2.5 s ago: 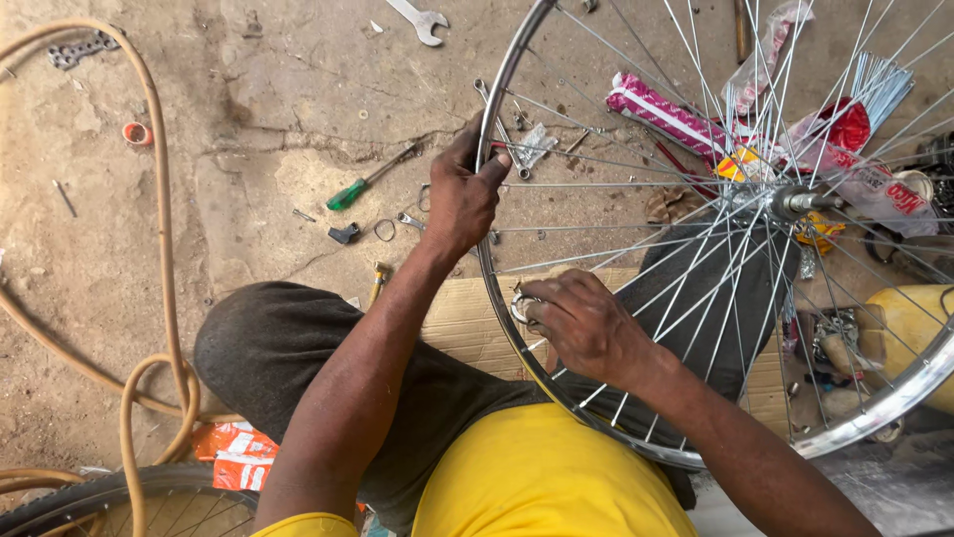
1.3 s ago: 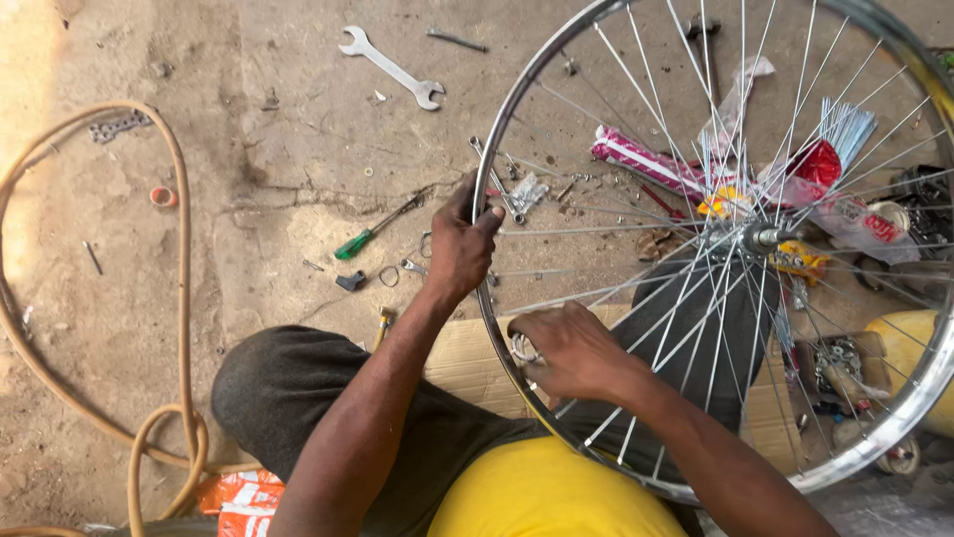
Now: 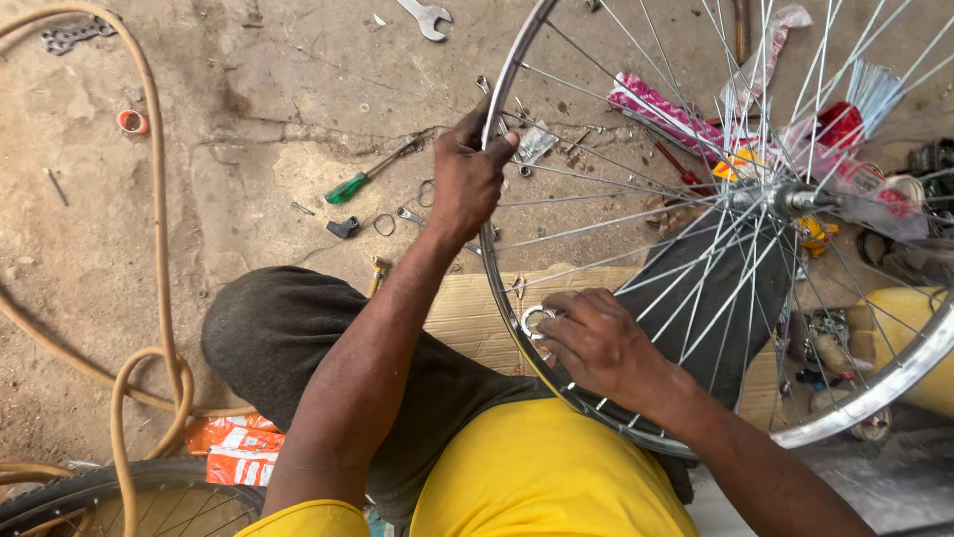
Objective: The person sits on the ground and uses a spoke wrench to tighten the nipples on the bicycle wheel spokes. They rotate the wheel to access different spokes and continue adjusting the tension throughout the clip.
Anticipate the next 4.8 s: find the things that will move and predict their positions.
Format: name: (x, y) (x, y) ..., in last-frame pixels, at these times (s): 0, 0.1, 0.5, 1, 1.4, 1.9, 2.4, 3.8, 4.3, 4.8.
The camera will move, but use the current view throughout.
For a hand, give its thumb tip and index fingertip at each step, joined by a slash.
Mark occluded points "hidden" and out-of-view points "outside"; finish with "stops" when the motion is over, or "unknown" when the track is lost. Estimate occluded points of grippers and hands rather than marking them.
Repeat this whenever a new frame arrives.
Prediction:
chrome spoked bicycle wheel: (769, 198) (769, 193) (772, 194) (772, 201) (774, 200) (776, 203) (774, 202) (768, 199) (717, 188) (737, 171)
small round metal spoke wrench: (537, 322) (535, 324) (537, 325) (535, 326) (538, 323) (538, 329) (535, 328) (516, 295) (474, 296) (510, 319)
left hand: (511, 139)/(489, 94) (512, 136)/(487, 92) (512, 138)/(489, 87) (515, 141)/(493, 92) (516, 142)/(493, 93) (513, 145)/(496, 96) (512, 142)/(495, 91) (505, 178)/(470, 134) (433, 211)/(420, 177) (484, 249)/(435, 194)
right hand: (547, 346)/(537, 319) (548, 325)/(535, 293) (557, 348)/(549, 332) (541, 346)/(540, 315) (558, 348)/(549, 333) (543, 352)/(539, 328) (542, 349)/(533, 315) (524, 289)/(520, 280) (483, 303)/(481, 292) (522, 352)/(524, 335)

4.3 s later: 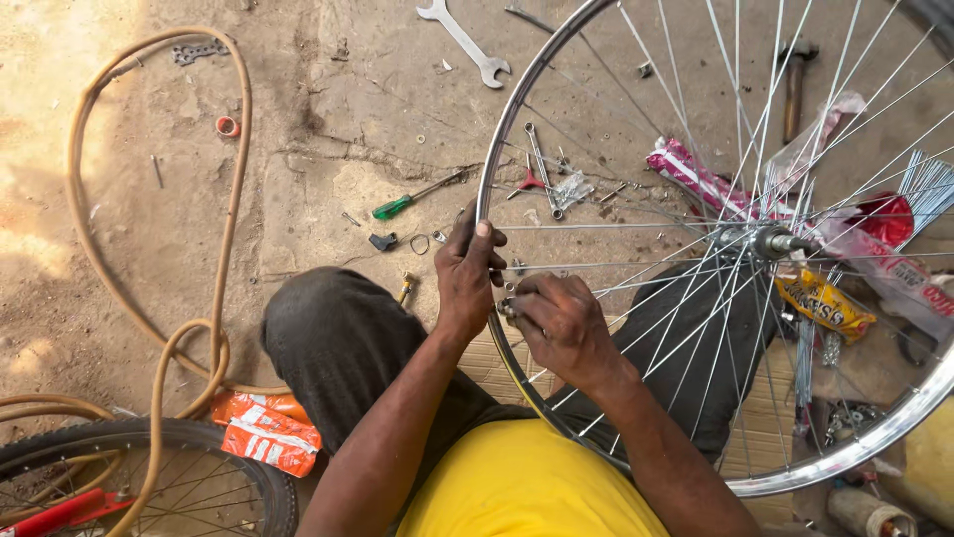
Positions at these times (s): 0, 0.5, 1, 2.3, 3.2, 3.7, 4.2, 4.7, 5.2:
chrome spoked bicycle wheel: (757, 240) (772, 221) (814, 162) (630, 173) (632, 167) (621, 176) (631, 174) (639, 178) (636, 189)
small round metal spoke wrench: (510, 307) (538, 330) (522, 331) (478, 249) (481, 243) (516, 223) (476, 231) (496, 262) (472, 275)
left hand: (486, 227)/(479, 198) (524, 262)/(489, 210) (518, 251)/(458, 164) (458, 132)/(449, 129) (432, 119)/(450, 119) (455, 133)/(448, 132) (469, 147)/(458, 162) (490, 176)/(470, 182) (480, 171)/(463, 175)
right hand: (517, 316)/(517, 304) (545, 363)/(550, 347) (550, 367)/(540, 361) (492, 266)/(465, 244) (488, 265)/(475, 228) (510, 241)/(519, 226) (485, 229)/(475, 224) (499, 285)/(493, 243) (478, 272)/(475, 261)

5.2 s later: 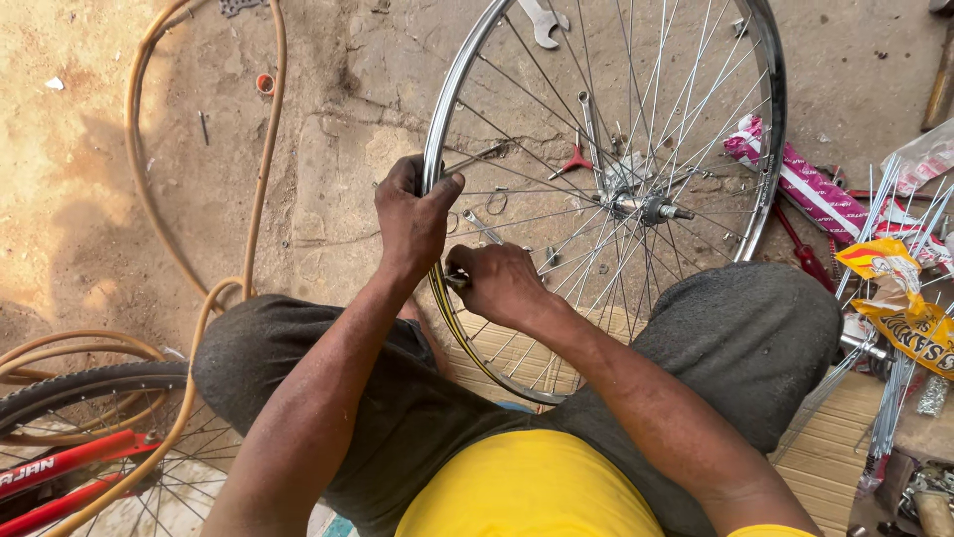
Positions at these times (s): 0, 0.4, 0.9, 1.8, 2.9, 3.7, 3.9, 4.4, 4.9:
small round metal spoke wrench: (455, 279) (465, 277) (458, 275) (457, 276) (490, 265) (467, 271) (464, 272) (473, 269) (469, 277)
left hand: (455, 177)/(442, 179) (460, 177)/(444, 177) (460, 177)/(443, 173) (454, 165)/(445, 180) (440, 160)/(440, 178) (441, 156)/(443, 177) (440, 156)/(444, 176) (440, 158)/(445, 177) (427, 156)/(445, 197)
right hand: (460, 277)/(460, 264) (461, 303)/(468, 256) (455, 307)/(452, 285) (466, 302)/(464, 278) (490, 279)/(492, 266) (459, 280)/(464, 265) (464, 278)/(464, 263) (485, 272)/(477, 266) (474, 302)/(467, 286)

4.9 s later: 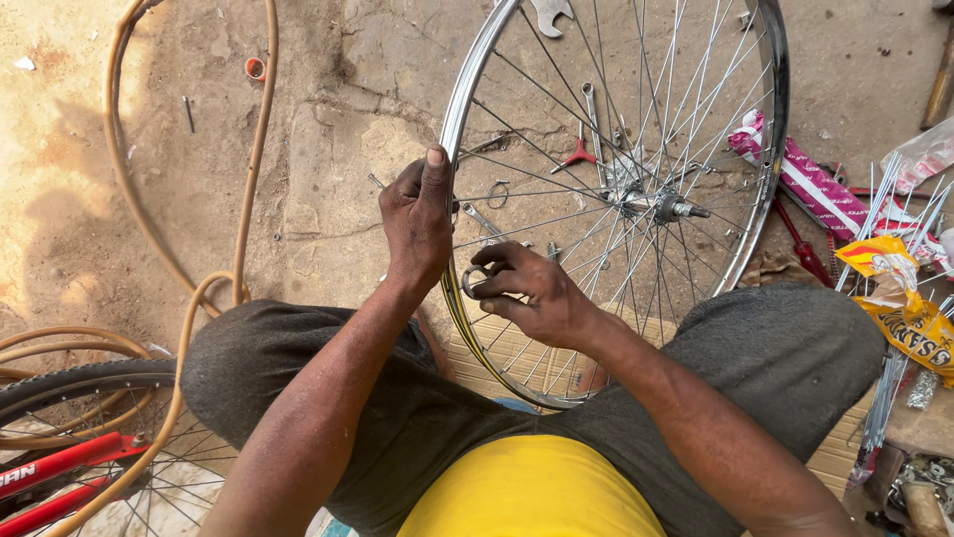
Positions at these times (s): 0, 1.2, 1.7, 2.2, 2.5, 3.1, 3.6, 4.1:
chrome spoked bicycle wheel: (650, 203) (685, 208) (742, 145) (673, 203) (656, 200) (756, 164) (804, 185) (814, 157)
small round metal spoke wrench: (477, 282) (545, 280) (575, 267) (610, 253) (534, 261) (748, 243) (815, 267) hidden
left hand: (434, 155)/(451, 197) (510, 141)/(532, 189) (667, 85)/(753, 134) (617, 104)/(627, 94) (523, 118)/(522, 101) (617, 156)/(747, 88) (672, 163)/(840, 84) (710, 144)/(812, 44)
right hand: (482, 308)/(475, 291) (551, 305)/(548, 291) (729, 251)/(717, 217) (615, 257)/(610, 226) (536, 281)/(531, 244) (751, 272)/(756, 238) (817, 297)/(815, 254) (789, 293)/(796, 263)

